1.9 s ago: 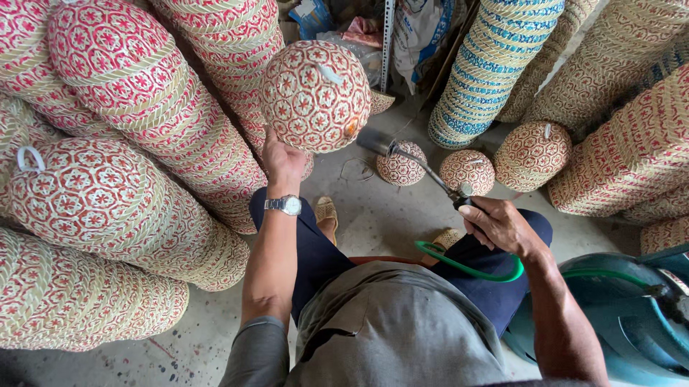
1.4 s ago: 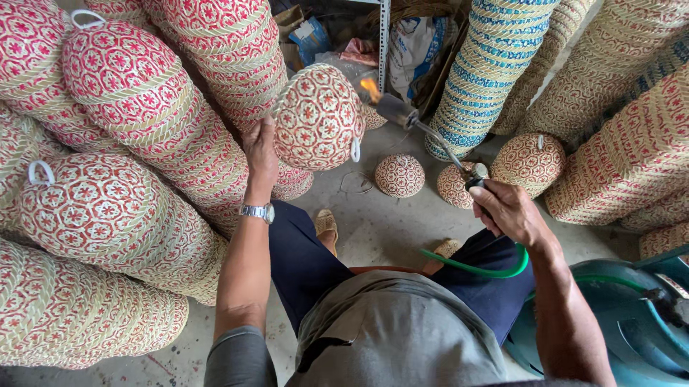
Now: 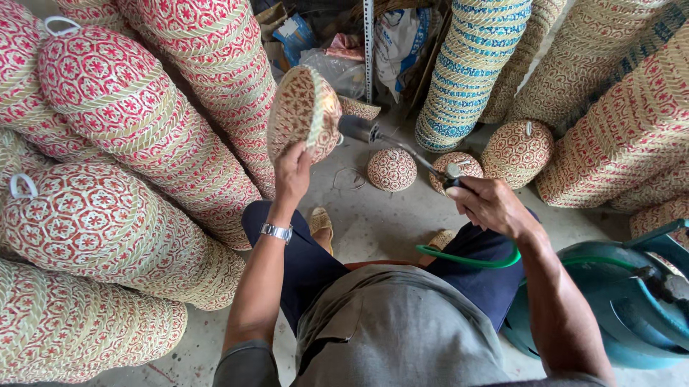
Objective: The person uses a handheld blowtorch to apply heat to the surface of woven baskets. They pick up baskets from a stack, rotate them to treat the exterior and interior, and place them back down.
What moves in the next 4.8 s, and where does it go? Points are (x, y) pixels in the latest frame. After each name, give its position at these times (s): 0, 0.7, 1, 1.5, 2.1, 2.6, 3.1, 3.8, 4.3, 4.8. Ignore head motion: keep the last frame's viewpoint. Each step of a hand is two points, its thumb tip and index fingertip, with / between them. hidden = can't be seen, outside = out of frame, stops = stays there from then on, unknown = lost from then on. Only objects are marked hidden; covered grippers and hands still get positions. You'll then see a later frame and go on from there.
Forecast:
gas blowtorch with green hose: (422, 159) (431, 109) (429, 110) (414, 139) (363, 170) (369, 155) (399, 166) (422, 173) (395, 169) (430, 122)
red-patterned woven dome basket with white loop: (305, 116) (341, 141) (373, 171) (366, 170) (327, 127) (307, 121) (290, 116) (307, 119) (338, 146) (362, 186)
left hand: (311, 149)/(312, 157) (365, 194)/(364, 186) (393, 206)/(379, 173) (324, 185)/(326, 184) (311, 174)/(294, 159) (307, 176)/(287, 161) (296, 167)/(278, 156) (288, 162)/(269, 152) (294, 157)/(299, 163) (318, 157)/(318, 178)
right hand: (453, 190)/(463, 208) (418, 166)/(435, 173) (421, 163)/(435, 162) (429, 179)/(438, 181) (392, 199)/(402, 194) (395, 195)/(404, 191) (421, 205)/(431, 199) (441, 210)/(451, 222) (409, 201)/(421, 194) (420, 177)/(439, 182)

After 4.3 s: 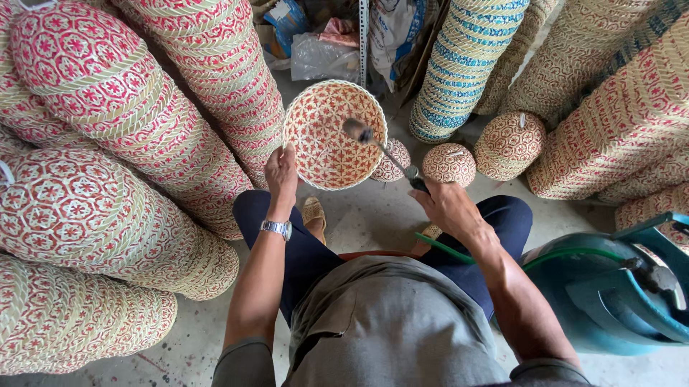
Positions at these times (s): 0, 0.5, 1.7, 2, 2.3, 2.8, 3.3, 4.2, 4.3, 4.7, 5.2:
gas blowtorch with green hose: (393, 159) (430, 111) (418, 167) (422, 151) (429, 126) (448, 118) (455, 116) (459, 105) (461, 103) (457, 117) (446, 108)
red-patterned woven dome basket with white loop: (335, 134) (360, 175) (300, 141) (286, 131) (188, 122) outside (3, 190) outside stops
left hand: (289, 144)/(294, 151) (314, 145)/(313, 167) (302, 161)/(300, 153) (259, 151)/(263, 140) (179, 166)/(177, 152) outside (49, 162)/outside (122, 177)/(33, 174) (173, 175)/(106, 163) (240, 194)/(199, 185) (286, 165)/(273, 146)
right hand: (407, 192)/(419, 185) (418, 167)/(436, 172) (447, 196)/(458, 212) (452, 181)/(459, 203) (461, 176)/(461, 198) (471, 169)/(471, 181) (478, 167)/(478, 181) (467, 165)/(473, 180) (464, 167)/(472, 182) (460, 174)/(462, 190) (447, 161)/(452, 173)

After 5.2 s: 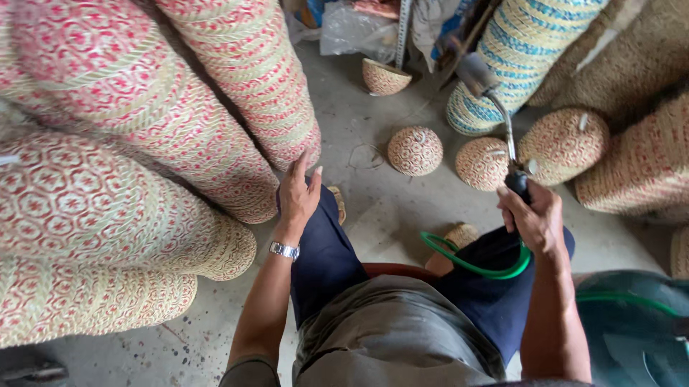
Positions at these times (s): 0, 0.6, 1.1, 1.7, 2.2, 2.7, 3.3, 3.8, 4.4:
gas blowtorch with green hose: (508, 129) (484, 117) (470, 122) (472, 115) (480, 124) (460, 187) (466, 192) (509, 156) (503, 138)
red-patterned woven dome basket with white loop: (415, 151) (415, 151) (406, 154) (420, 169) (369, 165) (333, 121) (347, 140) (357, 155) (423, 221)
left hand: (321, 172)/(308, 151) (398, 192)/(399, 174) (427, 163)/(419, 146) (405, 155)/(400, 156) (334, 172)/(330, 166) (284, 117)/(285, 107) (295, 126)/(303, 118) (319, 156)/(344, 143) (355, 208)/(362, 185)
right hand: (501, 190)/(504, 203) (480, 161)/(483, 172) (470, 162)/(470, 168) (471, 157)/(473, 163) (485, 167)/(480, 187) (489, 239)/(496, 261) (501, 257)/(505, 278) (491, 230)/(496, 244) (492, 210)/(516, 208)

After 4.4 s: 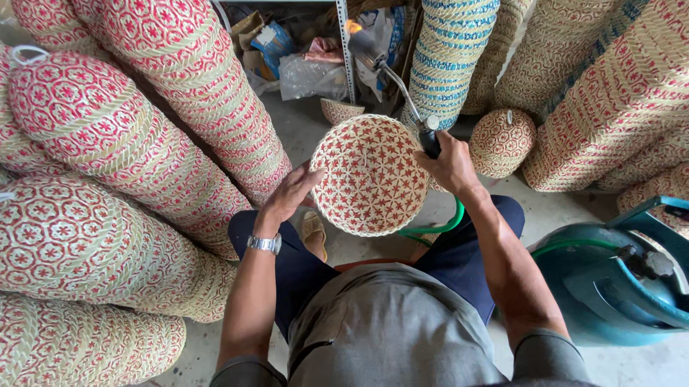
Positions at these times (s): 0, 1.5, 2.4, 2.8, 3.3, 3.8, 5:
gas blowtorch with green hose: (409, 99) (381, 126) (395, 117) (353, 173) (351, 180) (369, 162) (395, 110)
red-patterned woven dome basket with white loop: (369, 175) (310, 137) (341, 156) (326, 139) (297, 127) (272, 124) (339, 162)
left hand: (315, 176)/(320, 162) (305, 182)/(297, 169) (315, 194)/(315, 181) (313, 186)/(302, 169) (302, 178)/(279, 166) (286, 176)/(260, 164) (374, 220)/(365, 202)
right hand: (416, 153)/(434, 150) (393, 172)/(408, 178) (413, 166)/(421, 174) (381, 201)/(392, 199) (379, 206)/(390, 201) (394, 204)/(404, 202) (387, 154)/(398, 163)

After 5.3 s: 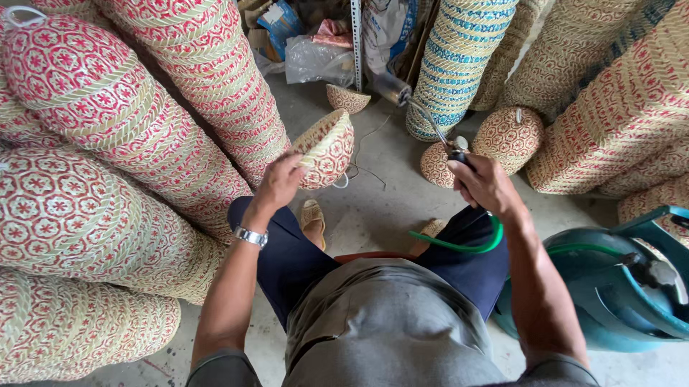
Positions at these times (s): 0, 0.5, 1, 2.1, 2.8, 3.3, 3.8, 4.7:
gas blowtorch with green hose: (433, 125) (417, 136) (407, 163) (415, 124) (394, 150) (377, 171) (419, 115) (396, 165)
red-patterned woven dome basket with white loop: (322, 151) (296, 141) (278, 111) (280, 115) (295, 120) (289, 109) (304, 120) (298, 114)
left hand: (306, 169)/(306, 165) (236, 149)/(249, 135) (233, 147)/(249, 129) (219, 129)/(228, 117) (252, 132)/(260, 124) (249, 130)/(258, 118) (260, 126)/(267, 125) (255, 126)/(265, 118)
right hand: (450, 165)/(457, 186) (457, 179)/(466, 196) (442, 198)/(455, 214) (447, 166)/(458, 186) (432, 181)/(442, 179) (419, 199)/(429, 197) (450, 155)/(461, 172) (435, 188)/(440, 189)

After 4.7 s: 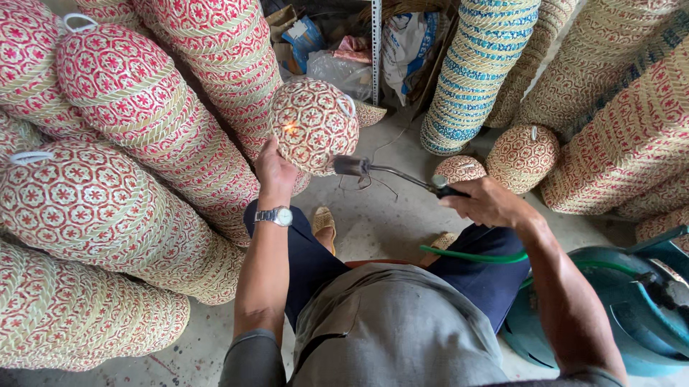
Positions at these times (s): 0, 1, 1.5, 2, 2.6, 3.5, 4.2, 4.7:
gas blowtorch with green hose: (406, 176) (428, 119) (432, 121) (446, 109) (457, 113) (447, 129) (463, 115) (530, 122)
red-patterned woven dome basket with white loop: (313, 126) (301, 128) (296, 118) (259, 106) (51, 176) (57, 186) hidden hidden
left hand: (272, 136)/(281, 128) (259, 156)/(264, 146) (242, 140)/(252, 126) (221, 141)/(222, 127) (19, 229)/(4, 236) (23, 147)/(6, 148) unknown
right hand: (443, 199)/(449, 201) (450, 166)/(456, 184) (460, 152)/(467, 170) (468, 157)/(472, 179) (478, 166)/(481, 186) (469, 173)/(476, 193) (474, 160)/(473, 176) (507, 168)/(504, 180)

